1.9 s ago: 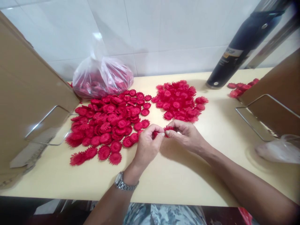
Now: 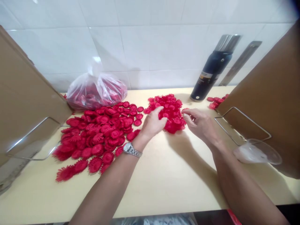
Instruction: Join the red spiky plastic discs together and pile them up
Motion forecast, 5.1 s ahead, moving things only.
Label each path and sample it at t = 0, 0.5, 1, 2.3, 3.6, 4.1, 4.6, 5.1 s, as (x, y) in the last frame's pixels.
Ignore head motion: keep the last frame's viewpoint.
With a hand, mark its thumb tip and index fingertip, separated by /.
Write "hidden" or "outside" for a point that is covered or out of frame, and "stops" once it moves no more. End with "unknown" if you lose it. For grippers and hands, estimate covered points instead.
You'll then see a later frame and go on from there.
stack of red spiky discs: hidden hidden (140, 141) (273, 143) (264, 142) (264, 143) (260, 142) (278, 139)
left hand: (164, 119)/(164, 107) (107, 136)/(111, 135) (124, 153)/(128, 155) (180, 158)/(179, 157) (175, 156)/(174, 156) (175, 158)/(174, 157) (175, 157)/(175, 159) (174, 149)/(174, 148)
right hand: (185, 116)/(181, 114) (167, 131)/(164, 133) (142, 141)/(137, 144) (281, 142)/(276, 146) (269, 143)/(267, 144) (268, 144)/(268, 144) (271, 143)/(270, 145) (279, 141)/(280, 140)

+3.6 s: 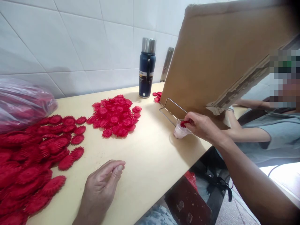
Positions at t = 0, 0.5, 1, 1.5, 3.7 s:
left hand: (122, 168)/(124, 166) (124, 169)/(126, 167) (124, 168)/(126, 168) (119, 161)/(122, 158) (54, 145)/(72, 126)
right hand: (188, 123)/(187, 124) (188, 124)/(188, 123) (189, 122)/(188, 124) (189, 121)/(189, 120) (70, 131)/(81, 126)

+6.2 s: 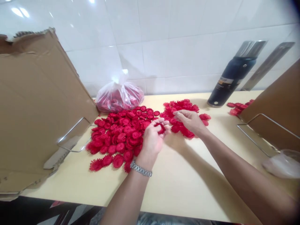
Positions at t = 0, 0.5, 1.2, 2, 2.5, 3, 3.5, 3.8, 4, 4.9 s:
left hand: (163, 129)/(163, 120) (146, 133)/(146, 133) (152, 141)/(153, 141) (125, 141)/(127, 135) (152, 147)/(155, 142) (152, 143)/(155, 136) (116, 135)/(119, 128) (119, 140)/(121, 133) (133, 146)/(136, 140) (142, 152)/(145, 146)
right hand: (176, 113)/(173, 116) (159, 113)/(157, 112) (158, 122)/(156, 122) (148, 129)/(144, 124) (160, 117)/(160, 117) (146, 114)/(146, 111) (132, 118)/(131, 111) (145, 109)/(144, 105) (144, 112)/(144, 109) (153, 124)/(150, 120)

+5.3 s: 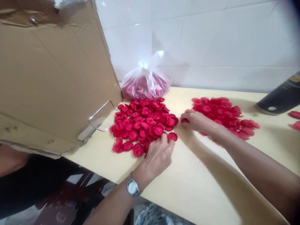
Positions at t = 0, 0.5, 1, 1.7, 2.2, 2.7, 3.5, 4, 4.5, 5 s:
stack of red spiky discs: hidden hidden hidden hidden (207, 136) (195, 138) (202, 137) (201, 139) (205, 142) (203, 139)
left hand: (166, 149)/(171, 147) (146, 125)/(148, 126) (194, 113)/(205, 114) (190, 120)/(203, 118) (200, 129)/(206, 125) (195, 126)/(200, 123) (205, 137)/(211, 133) (200, 137)/(205, 135) (206, 138)/(214, 136) (204, 136)/(209, 132)
right hand: (184, 122)/(182, 123) (157, 116)/(153, 111) (204, 105)/(191, 102) (199, 121)/(187, 112) (224, 115)/(198, 110) (199, 141)/(195, 134) (204, 139)/(207, 144) (228, 127)/(222, 126) (205, 138)/(205, 141) (202, 139)/(204, 143)

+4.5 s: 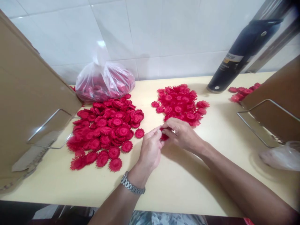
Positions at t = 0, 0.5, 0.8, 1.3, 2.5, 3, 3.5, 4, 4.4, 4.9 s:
stack of red spiky discs: (164, 134) (162, 131) (162, 131) (169, 128) (162, 133) stops
left hand: (164, 130)/(169, 126) (162, 128)/(166, 123) (165, 132)/(167, 123) (163, 128)/(164, 122) (163, 132)/(163, 125) (164, 132)/(165, 125) (162, 133)/(163, 127) (167, 134)/(169, 126) (164, 133)/(166, 127) (166, 135)/(169, 128)
right hand: (164, 129)/(164, 133) (162, 131)/(164, 135) (166, 129)/(164, 135) (173, 121)/(175, 125) (169, 124)/(170, 128) (167, 128)/(167, 129) (178, 117)/(178, 121) (164, 131)/(163, 134) (175, 120)/(175, 124) (163, 131)/(164, 133)

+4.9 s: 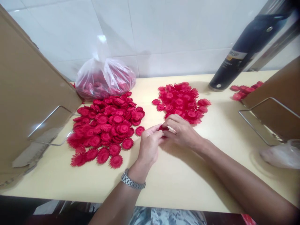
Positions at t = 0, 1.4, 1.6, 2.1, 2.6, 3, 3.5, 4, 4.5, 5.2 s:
left hand: (167, 132)/(170, 126) (164, 129)/(166, 123) (162, 128)/(163, 124) (163, 132)/(166, 123) (161, 129)/(161, 123) (165, 131)/(167, 121) (159, 129)/(160, 122) (163, 130)/(164, 121) (160, 129)/(161, 123) (163, 131)/(164, 122)
right hand: (165, 128)/(165, 131) (169, 123)/(170, 128) (189, 109)/(187, 111) (165, 128)/(164, 132) (184, 112)/(182, 109) (164, 129)/(165, 132) (177, 117)/(177, 120) (164, 128)/(164, 131) (185, 111)/(184, 115) (167, 128)/(166, 131)

